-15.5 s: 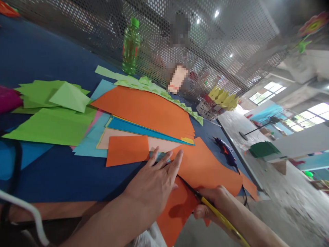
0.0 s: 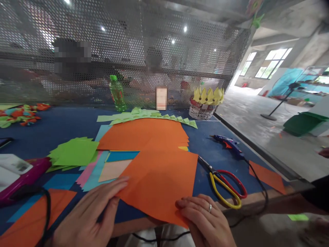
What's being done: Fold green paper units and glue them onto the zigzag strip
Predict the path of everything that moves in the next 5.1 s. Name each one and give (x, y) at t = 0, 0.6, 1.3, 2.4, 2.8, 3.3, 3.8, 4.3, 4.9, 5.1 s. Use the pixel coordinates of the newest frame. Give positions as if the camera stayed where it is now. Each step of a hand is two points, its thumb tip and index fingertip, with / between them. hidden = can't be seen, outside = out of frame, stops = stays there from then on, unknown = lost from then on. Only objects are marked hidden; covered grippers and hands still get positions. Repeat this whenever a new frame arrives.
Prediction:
large orange paper sheet: (162, 184) (166, 179) (163, 181) (162, 181) (162, 185) (162, 182) (160, 180) (160, 180) (159, 175) (160, 173)
small orange paper rectangle: (135, 176) (144, 179) (137, 184) (134, 187) (133, 190) (132, 190) (133, 192) (133, 189) (130, 186) hidden
left hand: (117, 195)/(128, 182) (125, 205)/(145, 188) (121, 203)/(139, 187) (111, 213)/(134, 190) (111, 212)/(133, 191) (105, 214)/(133, 191) (125, 216)/(134, 192) (136, 238)/(138, 195) (131, 244)/(139, 207) (121, 235)/(140, 209)
right hand: (189, 216)/(182, 214) (193, 207)/(185, 204) (198, 206)/(187, 204) (196, 211)/(186, 205) (198, 210)/(187, 207) (199, 208)/(187, 205) (198, 203)/(186, 199) (198, 204)/(188, 200) (196, 208)/(181, 199) (195, 207)/(181, 200)

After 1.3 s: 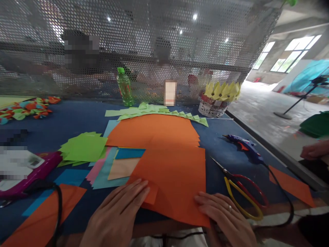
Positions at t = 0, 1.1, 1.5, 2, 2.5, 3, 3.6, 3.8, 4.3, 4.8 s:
large orange paper sheet: (175, 184) (173, 184) (172, 187) (172, 185) (171, 183) (170, 182) (169, 177) (169, 175) (169, 178) (167, 179)
small orange paper rectangle: (147, 185) (144, 188) (143, 191) (142, 191) (143, 193) (142, 189) (139, 186) hidden hidden hidden
left hand: (131, 205)/(149, 189) (121, 214)/(144, 191) (121, 213)/(143, 193) (115, 215)/(143, 193) (135, 219)/(144, 193) (146, 242)/(148, 197) outside/(149, 210) (131, 238)/(150, 212) outside/(150, 211) outside/(151, 211)
right hand: (214, 215)/(202, 212) (210, 219)/(200, 213) (212, 218)/(200, 214) (214, 217)/(202, 213) (213, 211)/(200, 206) (214, 212)/(202, 207) (210, 216)/(194, 206) (210, 216)/(195, 206) (211, 216)/(195, 206) (213, 218)/(197, 207)

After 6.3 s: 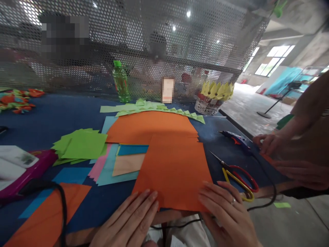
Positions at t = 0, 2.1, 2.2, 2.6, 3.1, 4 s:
small orange paper rectangle: hidden (179, 199) (178, 197) (180, 196) (180, 189) (179, 188)
right hand: (207, 205)/(198, 200) (191, 197)/(184, 198) (195, 194)/(185, 196) (193, 200)/(188, 197) (193, 189)/(196, 191) (194, 185)/(196, 191)

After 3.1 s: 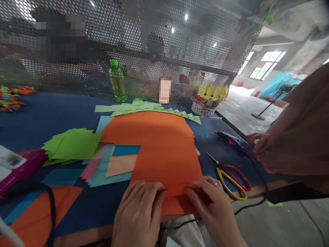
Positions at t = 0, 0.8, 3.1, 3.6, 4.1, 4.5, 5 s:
left hand: (160, 193)/(162, 191) (163, 189)/(161, 184) unknown
right hand: (188, 190)/(190, 192) (188, 185)/(191, 191) (185, 187)/(194, 173) (192, 186)/(195, 176) (196, 185)/(195, 176) (191, 185)/(186, 175) (185, 189)/(185, 180)

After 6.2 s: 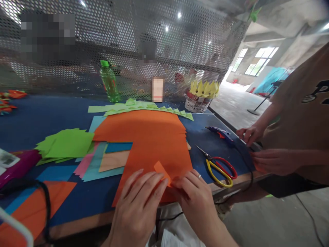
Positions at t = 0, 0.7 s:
right hand: (174, 183)/(174, 191) (168, 188)/(175, 192)

